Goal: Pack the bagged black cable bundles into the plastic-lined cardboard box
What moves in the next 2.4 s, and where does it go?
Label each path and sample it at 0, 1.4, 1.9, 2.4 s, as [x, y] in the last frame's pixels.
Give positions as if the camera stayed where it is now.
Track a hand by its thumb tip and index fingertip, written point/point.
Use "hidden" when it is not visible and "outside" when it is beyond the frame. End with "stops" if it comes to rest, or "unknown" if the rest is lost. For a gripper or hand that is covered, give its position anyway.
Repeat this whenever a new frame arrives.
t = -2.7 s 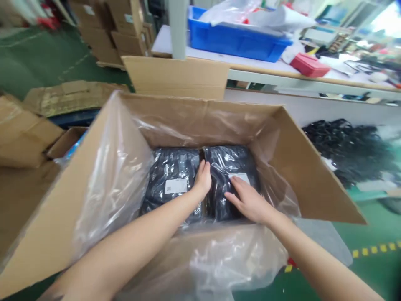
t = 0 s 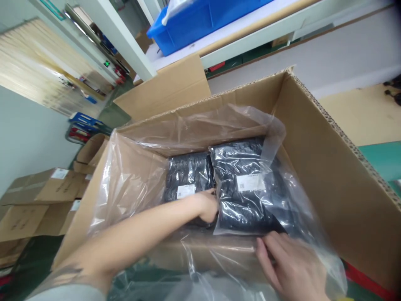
bagged black cable bundle with white label: [246, 186] [241, 179] [240, 181] [240, 177]
left hand: [219, 206]/[221, 197] [268, 187]/[264, 161] [262, 212]/[268, 190] [269, 204]/[269, 174]
right hand: [261, 240]/[272, 259] [269, 244]/[270, 260] [255, 255]/[250, 243] outside

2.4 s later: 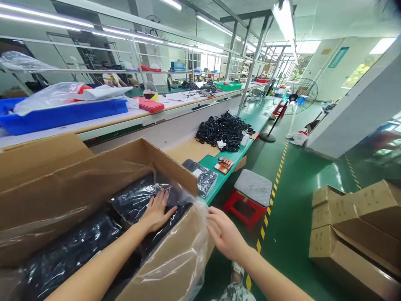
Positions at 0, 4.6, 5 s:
bagged black cable bundle with white label: [152, 209] [167, 158] [167, 158]
left hand: [174, 208]/[167, 192] [206, 196]/[209, 197] [205, 192]/[209, 197]
right hand: [210, 225]/[206, 217] [184, 179]/[178, 174] [191, 175]/[185, 170]

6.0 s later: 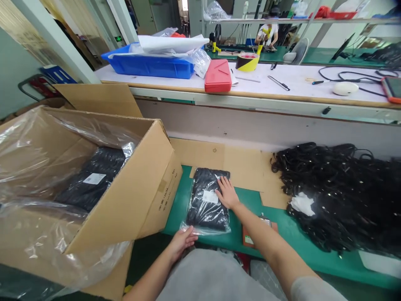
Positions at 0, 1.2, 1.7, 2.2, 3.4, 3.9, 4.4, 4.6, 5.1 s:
right hand: [217, 191]/[219, 180] [218, 229]/[221, 238] [239, 213]/[238, 210] [220, 224]/[220, 224] [189, 233]/[191, 229] [190, 227]/[191, 228] [195, 230]/[194, 228] [201, 231]/[197, 230] [205, 233]/[206, 237]

